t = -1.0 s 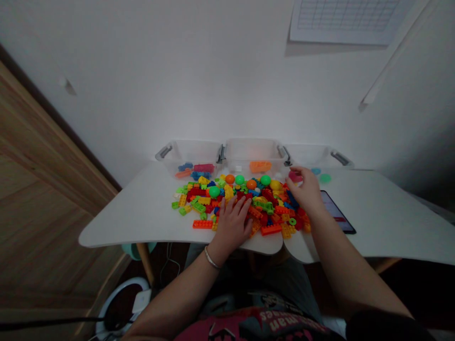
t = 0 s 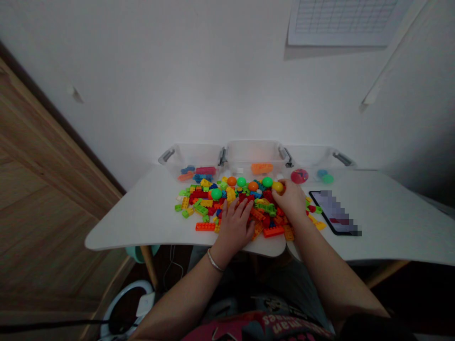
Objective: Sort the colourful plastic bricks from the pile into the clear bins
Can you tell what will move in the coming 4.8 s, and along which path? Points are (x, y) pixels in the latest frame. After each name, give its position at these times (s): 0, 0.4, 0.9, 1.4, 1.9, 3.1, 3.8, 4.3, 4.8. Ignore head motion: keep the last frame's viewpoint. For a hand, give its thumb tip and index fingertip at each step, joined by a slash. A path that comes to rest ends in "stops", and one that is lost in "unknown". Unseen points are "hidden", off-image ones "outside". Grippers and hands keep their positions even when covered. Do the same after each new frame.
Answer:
yellow ball: (278, 188) (283, 179) (317, 155) (315, 180) stops
green ball: (267, 183) (267, 183) (267, 183) (267, 183) (267, 183) (274, 187) (310, 157) (313, 162) (311, 180)
right hand: (274, 189)/(279, 182) (279, 183)/(285, 175) (316, 155)/(324, 149) (315, 164)/(318, 164) (319, 161)/(318, 160) (272, 189)/(275, 182) (307, 160)/(315, 151) (311, 163)/(315, 159) (310, 163)/(314, 159)

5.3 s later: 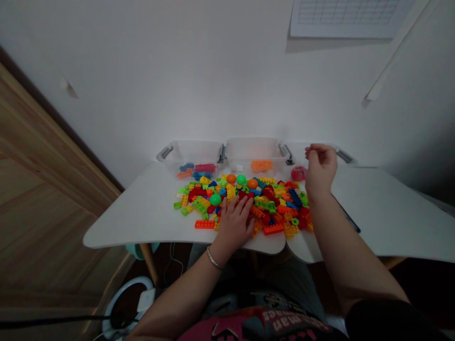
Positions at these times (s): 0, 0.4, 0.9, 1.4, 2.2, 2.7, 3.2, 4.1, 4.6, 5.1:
orange ball: (252, 183) (252, 183) (253, 182) (260, 176) (316, 160) (318, 166) (321, 174) stops
right hand: (312, 152)/(310, 146) (253, 183)/(250, 174) (251, 184)/(252, 175) (258, 181)/(260, 166) (314, 160)/(312, 155) (314, 161)/(308, 162) (274, 166)/(274, 156) (240, 183)/(241, 176) stops

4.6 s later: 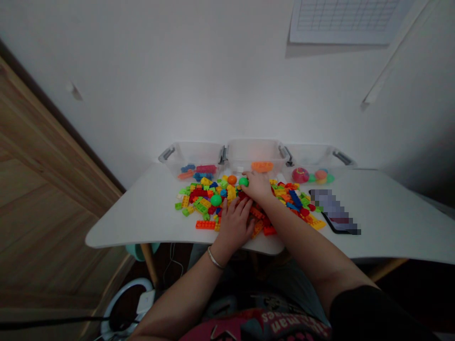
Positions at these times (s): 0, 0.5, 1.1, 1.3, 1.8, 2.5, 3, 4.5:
green ball: (244, 181) (245, 180) (314, 153) (306, 160) (297, 171) stops
orange ball: (232, 180) (232, 180) (232, 180) (232, 180) (232, 180) (232, 180) (234, 182) (317, 159)
right hand: (243, 184)/(243, 176) (242, 183)/(244, 175) (310, 155)/(314, 147) (301, 160)/(304, 158) (303, 161)/(303, 162) (232, 182)/(223, 177) (236, 180)/(233, 179) (313, 160)/(317, 155)

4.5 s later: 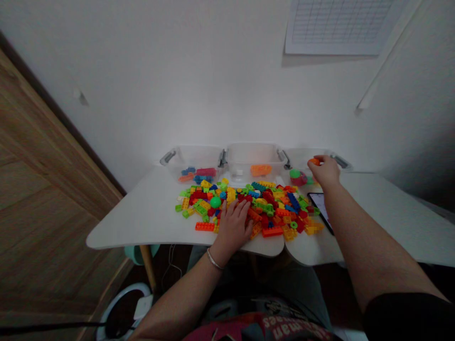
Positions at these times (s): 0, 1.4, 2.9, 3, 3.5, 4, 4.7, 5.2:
orange ball: (314, 162) (313, 176) stops
green ball: (215, 202) (219, 196) (310, 160) (309, 160) hidden hidden hidden hidden
long dark blue brick: (293, 201) (293, 201) (293, 201) (293, 201) (293, 201) (293, 198) (296, 193) (258, 207)
left hand: (251, 220)/(251, 203) (223, 200)/(218, 190) (245, 215)/(241, 198) (245, 215)/(241, 198) (245, 215)/(241, 200) (245, 215)/(242, 201) (244, 215)/(242, 201) (248, 214)/(248, 198)
right hand: (310, 163)/(314, 159) (278, 189)/(277, 179) (305, 163)/(310, 158) (305, 164)/(310, 158) (307, 161)/(311, 157) (294, 196)/(298, 190) (294, 194)/(297, 188) (259, 211)/(258, 202)

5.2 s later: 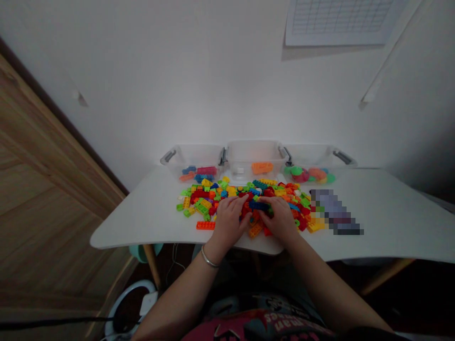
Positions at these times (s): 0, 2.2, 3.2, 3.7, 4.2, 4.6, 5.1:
large yellow brick: (232, 192) (232, 192) (232, 192) (231, 196) (217, 169) (197, 155) (202, 162)
left hand: (249, 213)/(248, 197) (189, 154)/(189, 153) (231, 205)/(233, 197) (230, 203)/(231, 197) (211, 174)/(207, 170) (194, 159)/(190, 156) (198, 161)/(196, 159)

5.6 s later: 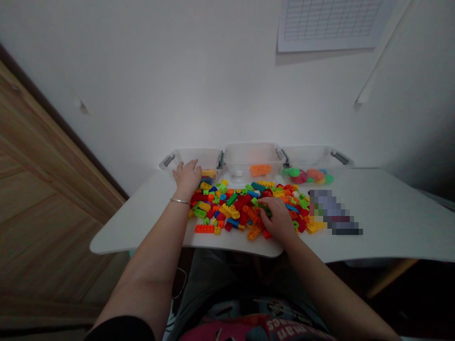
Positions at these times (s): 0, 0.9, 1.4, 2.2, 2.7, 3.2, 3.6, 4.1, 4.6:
long orange brick: (251, 214) (251, 214) (252, 213) (224, 187) (215, 181) (206, 175) stops
left hand: (199, 167)/(198, 161) (249, 217)/(254, 210) (248, 217)/(251, 213) (224, 191)/(225, 188) unknown
right hand: (262, 210)/(257, 204) (262, 209)/(258, 203) (263, 209)/(259, 203) (264, 209)/(259, 203) (264, 208)/(259, 203) (265, 207)/(260, 202) (273, 204)/(266, 196) (286, 200)/(278, 197) (262, 226)/(267, 204)

